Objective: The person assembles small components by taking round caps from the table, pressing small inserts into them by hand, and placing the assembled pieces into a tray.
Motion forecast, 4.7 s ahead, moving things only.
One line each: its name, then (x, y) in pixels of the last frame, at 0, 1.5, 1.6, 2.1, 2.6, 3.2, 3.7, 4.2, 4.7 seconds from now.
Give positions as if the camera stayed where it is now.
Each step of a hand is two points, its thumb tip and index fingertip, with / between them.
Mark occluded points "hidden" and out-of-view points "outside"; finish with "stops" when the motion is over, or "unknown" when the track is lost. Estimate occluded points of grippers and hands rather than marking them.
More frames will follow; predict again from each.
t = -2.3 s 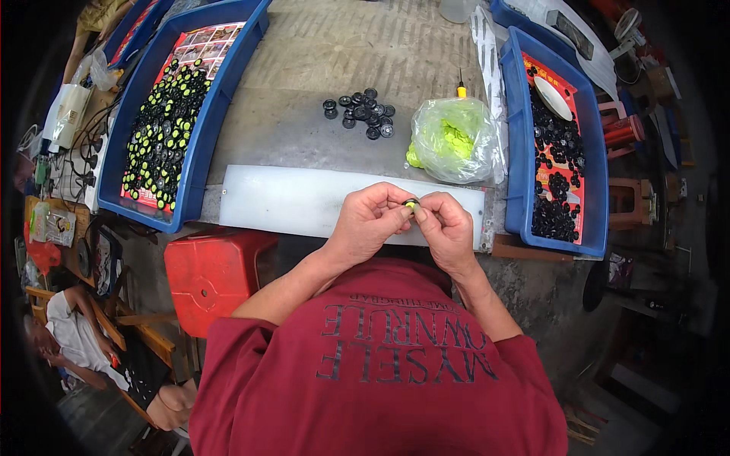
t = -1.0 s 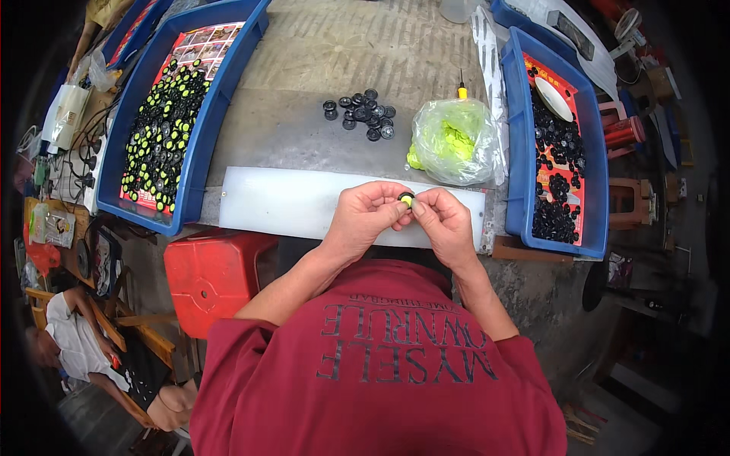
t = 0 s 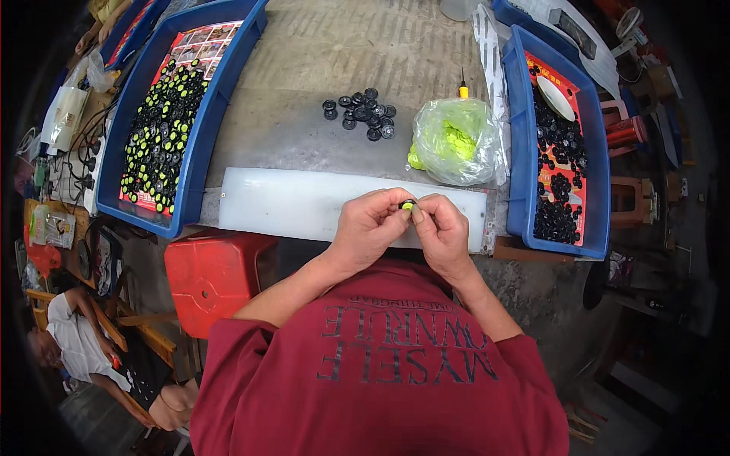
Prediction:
round black cap: (407, 205) (410, 207) (410, 207) (407, 201) (276, 137) hidden hidden hidden hidden
round black cap: (328, 105) (328, 105) (328, 105) (328, 105) (328, 105) (328, 105) (326, 100) (393, 186) (415, 202)
left hand: (410, 214)/(414, 202) (408, 214)/(417, 205) (408, 215)/(417, 205) (404, 202)/(413, 193) (271, 140)/(273, 129) (316, 97)/(314, 90) (332, 106)/(328, 99) (387, 180)/(394, 170) (410, 200)/(418, 189)

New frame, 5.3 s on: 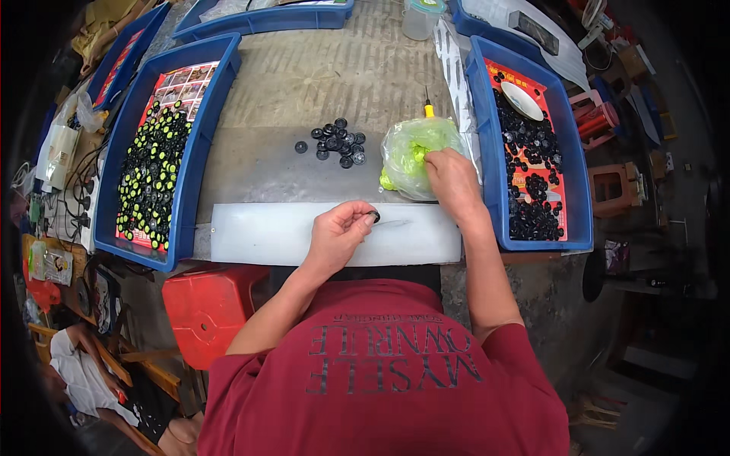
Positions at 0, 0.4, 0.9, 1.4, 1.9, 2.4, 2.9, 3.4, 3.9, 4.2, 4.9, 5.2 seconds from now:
round black cap: (373, 217) (373, 217) (383, 214) (383, 218) (383, 218) (385, 219) (386, 222) stops
small lime-green insert: hidden hidden (400, 207) (389, 218) (391, 215) (389, 222) (386, 225) stops
left hand: (372, 217)/(374, 211) (373, 219)/(375, 212) (380, 214)/(383, 207) (383, 221)/(386, 213) (381, 222)/(385, 211) (383, 227)/(386, 211) (384, 229)/(389, 216) (384, 230)/(387, 217) (385, 228)/(389, 214) (385, 228)/(389, 214) (383, 230)/(388, 221) (385, 231)/(387, 225)
right hand: (434, 160)/(432, 157) (433, 164)/(436, 163) (408, 204)/(404, 206) (395, 216)/(395, 216) (398, 216)/(398, 218) (398, 220)/(401, 221) (398, 222)/(403, 222) (394, 223)/(401, 222) (394, 221)/(397, 220) (397, 222)/(396, 220) (391, 229)/(392, 228) (390, 230)/(393, 231)

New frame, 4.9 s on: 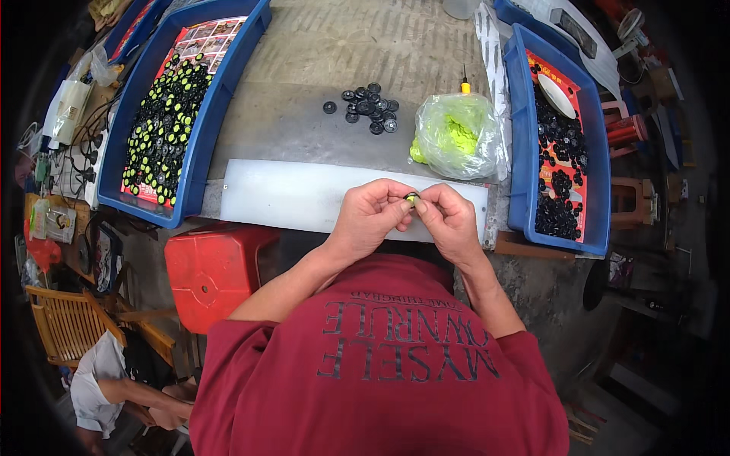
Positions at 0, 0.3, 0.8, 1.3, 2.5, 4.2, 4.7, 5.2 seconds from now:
round black cap: (412, 197) (412, 198) (409, 194) (409, 195) (408, 196) (352, 163) hidden hidden
round black cap: (330, 107) (330, 107) (330, 107) (330, 107) (330, 107) (330, 107) (330, 107) (364, 141)
left hand: (410, 202)/(416, 194) (412, 204)/(415, 198) (409, 195)/(413, 190) (411, 203)/(419, 195) (408, 200)/(417, 193) (348, 167)/(349, 156) (222, 93)/(234, 88) (336, 113)/(334, 103)

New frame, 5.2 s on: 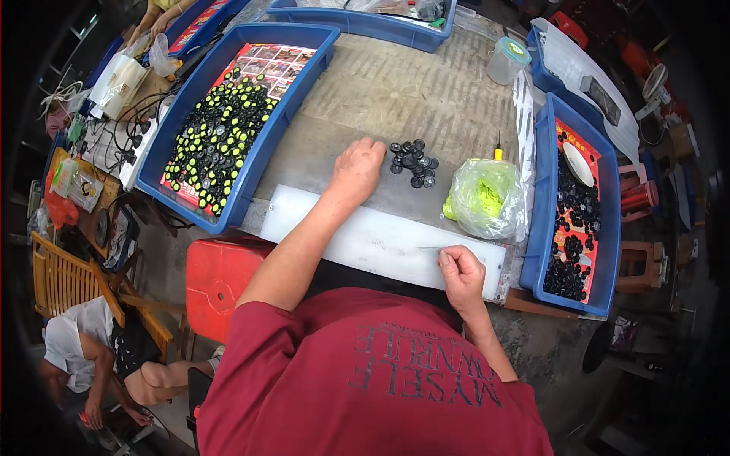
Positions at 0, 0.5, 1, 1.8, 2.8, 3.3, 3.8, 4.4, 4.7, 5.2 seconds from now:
round black cap: (404, 191) (430, 229) (435, 242) hidden (438, 243) stops
left hand: (380, 160)/(379, 150) (425, 226)/(428, 226) (433, 245)/(436, 241) unknown
right hand: (443, 254)/(443, 255) (446, 247)/(443, 247) (457, 244)/(457, 244) (494, 201)/(494, 203) (453, 243)/(447, 246) (451, 246)/(445, 246) stops

